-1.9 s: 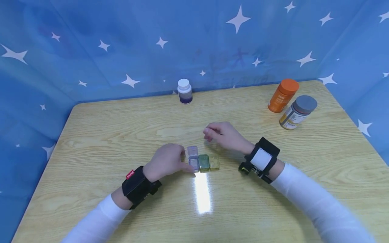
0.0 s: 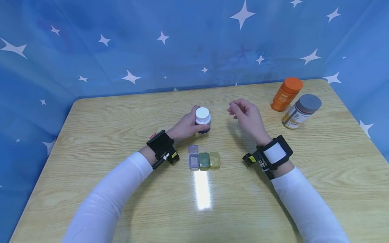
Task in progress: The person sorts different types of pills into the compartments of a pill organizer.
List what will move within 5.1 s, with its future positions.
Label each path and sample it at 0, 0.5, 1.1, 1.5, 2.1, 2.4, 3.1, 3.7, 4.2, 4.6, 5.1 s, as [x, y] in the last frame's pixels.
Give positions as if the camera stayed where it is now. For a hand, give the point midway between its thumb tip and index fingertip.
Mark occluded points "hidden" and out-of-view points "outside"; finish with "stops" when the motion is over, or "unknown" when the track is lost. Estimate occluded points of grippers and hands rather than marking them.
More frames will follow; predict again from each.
white bottle cap: [202, 113] [201, 112] [202, 113] [204, 114] [204, 113] [203, 113] [203, 113] [204, 112] [213, 106] hidden hidden
right hand: [228, 105] [197, 112] [198, 114] [199, 116] [201, 116] [199, 115] [203, 111] [201, 114] [211, 110] [270, 136] [284, 146]

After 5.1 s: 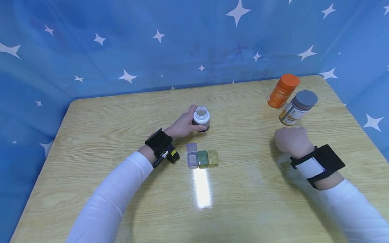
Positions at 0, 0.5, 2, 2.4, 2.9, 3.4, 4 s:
dark pill bottle with white neck: [202, 119] [201, 119] [201, 119] [201, 119] [201, 119] [215, 132] [204, 157]
multicolored pill organizer: [202, 158] [202, 158] [202, 158] [202, 158] [203, 157] [203, 156] [193, 158]
left hand: [203, 119] [202, 119] [190, 150] [193, 156] stops

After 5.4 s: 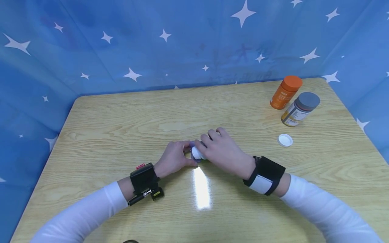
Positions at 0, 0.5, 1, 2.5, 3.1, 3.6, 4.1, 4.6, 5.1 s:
dark pill bottle with white neck: [199, 153] [198, 152] [197, 151] [215, 112] [206, 113] stops
multicolored pill organizer: [194, 159] [194, 159] hidden [206, 153] stops
left hand: [198, 155] [198, 154] [198, 154] [197, 156] [197, 157] [195, 150] [204, 104] [212, 108] [212, 111]
right hand: [200, 144] [199, 144] [197, 145] [211, 110] [203, 112] [202, 113] [203, 112] [204, 113] [221, 110]

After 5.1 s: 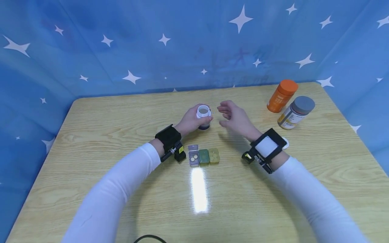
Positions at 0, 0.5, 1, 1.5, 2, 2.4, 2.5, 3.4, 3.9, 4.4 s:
white bottle cap: [285, 142] [285, 142] [275, 141] [218, 109] [207, 106] [202, 108] stops
right hand: [219, 112] [272, 135] [271, 140] [217, 112] [207, 110] [202, 112] [202, 112] [196, 100] [198, 109] [198, 104]

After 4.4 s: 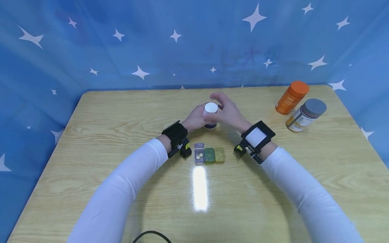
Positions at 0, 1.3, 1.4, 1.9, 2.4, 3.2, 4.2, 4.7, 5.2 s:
dark pill bottle with white neck: [210, 117] [211, 118] [211, 117] [211, 117] [211, 117] [255, 108] [313, 145] stops
white bottle cap: [211, 108] [212, 108] [212, 108] [211, 108] [211, 108] [263, 100] [323, 139] stops
left hand: [217, 113] [217, 114] [217, 113] [217, 113] [218, 114] [201, 125] [191, 144] [191, 145] [197, 152]
right hand: [206, 103] [207, 107] [207, 107] [215, 108] [209, 113] [252, 108] [312, 144] [312, 144] [311, 129]

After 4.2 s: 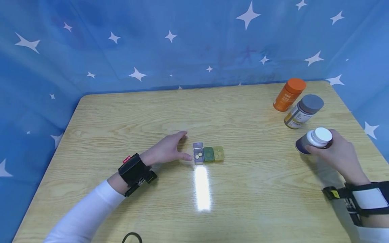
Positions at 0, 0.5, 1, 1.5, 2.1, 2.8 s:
multicolored pill organizer: [208, 154] [208, 154] [208, 154] [208, 154] [199, 154] [207, 151]
left hand: [189, 144] [189, 145] [195, 152] stops
right hand: [311, 141] [311, 141] [309, 125] [212, 147] [199, 157] [200, 161]

